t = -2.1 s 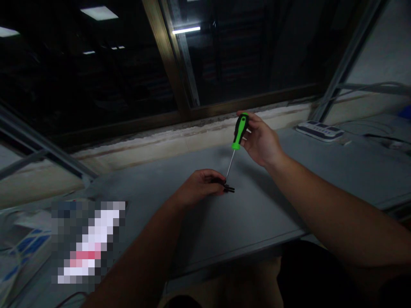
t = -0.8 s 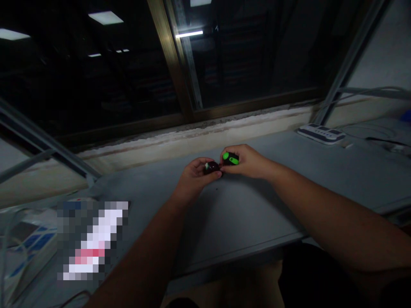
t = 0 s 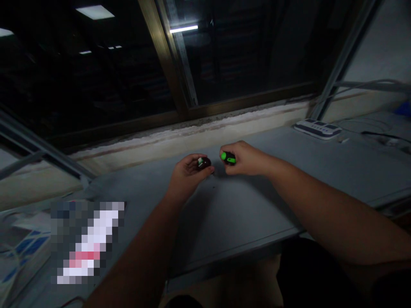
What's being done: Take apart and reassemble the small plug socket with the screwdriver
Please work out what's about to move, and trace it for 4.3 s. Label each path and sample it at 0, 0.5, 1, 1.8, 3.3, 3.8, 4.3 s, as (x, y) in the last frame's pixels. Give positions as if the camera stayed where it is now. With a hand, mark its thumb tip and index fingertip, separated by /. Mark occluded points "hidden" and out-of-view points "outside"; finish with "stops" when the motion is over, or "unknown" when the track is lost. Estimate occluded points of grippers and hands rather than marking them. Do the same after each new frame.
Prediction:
black plastic housing half: hidden hidden hidden hidden (216, 165) (223, 157) (226, 160)
right hand: (227, 170)/(226, 167) (232, 166)/(226, 160) (220, 163)/(217, 158) (212, 169)/(212, 162) (212, 165)/(215, 160) (218, 164)/(217, 159) (221, 164)/(219, 158)

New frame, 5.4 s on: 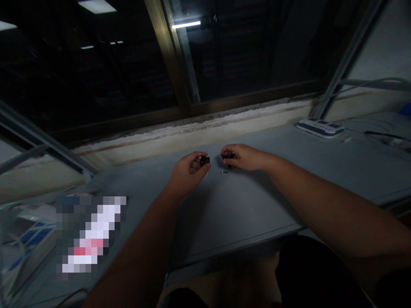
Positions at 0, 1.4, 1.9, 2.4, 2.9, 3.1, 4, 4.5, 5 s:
black plastic housing half: (204, 161) (210, 167) (206, 166) (205, 167) (201, 175) (202, 175) (194, 167) (177, 170) (178, 167)
black plastic housing half: (228, 156) hidden hidden hidden (222, 151) (220, 154) (225, 155) (231, 162) (230, 163)
small green circuit board: hidden (214, 158) (220, 152) (224, 170) stops
left hand: (210, 166)/(208, 157) (213, 162)/(216, 158) (207, 161)/(211, 154) (205, 163)/(208, 156) (209, 167)/(209, 165) (209, 164)/(213, 168) (210, 163)/(209, 169) (186, 173)/(185, 177) (187, 168)/(185, 173)
right hand: (224, 163)/(221, 159) (216, 162)/(216, 158) (221, 156)/(223, 156) (229, 162)/(222, 157) (218, 145)/(215, 144) (215, 150)/(213, 149) (224, 151)/(223, 149) (233, 158)/(232, 156) (233, 159)/(231, 158)

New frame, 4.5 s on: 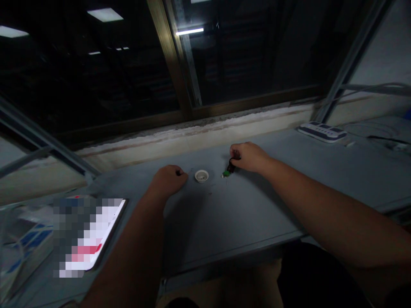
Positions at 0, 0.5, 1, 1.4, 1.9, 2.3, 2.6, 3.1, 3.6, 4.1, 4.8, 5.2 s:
black plastic housing half: (179, 173) (179, 170) (198, 169) (203, 172) (209, 171) (208, 169) (210, 168) (205, 168) (203, 166) (208, 169) (191, 158) (185, 160)
black plastic housing half: (232, 165) (231, 167) (218, 167) (221, 168) (222, 167) (222, 167) (224, 167) (226, 164) (229, 163) (231, 166) (232, 168) (231, 171)
left hand: (187, 175)/(186, 180) (188, 171)/(187, 176) (211, 173)/(206, 168) (206, 172)/(210, 164) (214, 172)/(210, 162) (212, 171)/(210, 165) (212, 170)/(209, 164) (203, 161)/(205, 160) (206, 166)/(206, 162) (210, 175)/(209, 166) (190, 155)/(191, 149) (187, 158)/(182, 155)
right hand: (234, 161)/(233, 159) (234, 163)/(232, 161) (217, 161)/(216, 159) (217, 163)/(217, 160) (220, 165)/(217, 162) (220, 165)/(218, 161) (222, 164)/(219, 161) (225, 162)/(222, 160) (228, 162)/(224, 161) (230, 164)/(226, 164) (226, 168)/(223, 168) (215, 214)/(208, 212)

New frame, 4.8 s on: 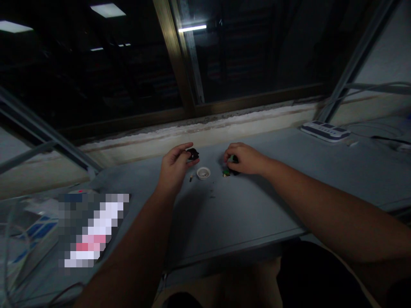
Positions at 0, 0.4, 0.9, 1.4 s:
black plastic housing half: (193, 155) (187, 157) (196, 159) (214, 186)
left hand: (192, 152)/(193, 146) (189, 155)/(184, 152) (195, 157)/(190, 155) (217, 188)/(205, 189)
right hand: (228, 165)/(224, 165) (216, 210)/(210, 208) (226, 201)/(225, 205) (234, 184)/(231, 184)

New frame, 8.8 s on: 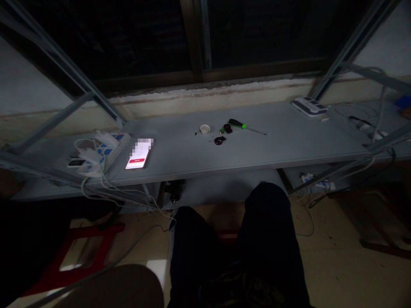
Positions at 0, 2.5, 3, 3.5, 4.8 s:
black plastic housing half: (220, 140) (220, 140) (220, 140) (220, 140) (212, 123)

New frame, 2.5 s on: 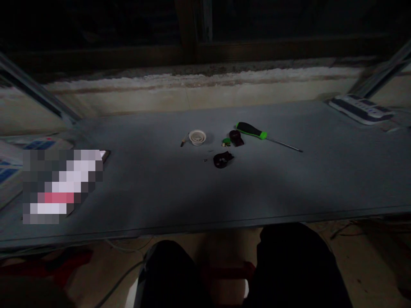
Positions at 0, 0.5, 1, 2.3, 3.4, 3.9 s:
black plastic housing half: (223, 160) (223, 160) (223, 160) (212, 129) (203, 124) (210, 127)
small green circuit board: (227, 141) (227, 141) (227, 141) (227, 141) (229, 119) (228, 117)

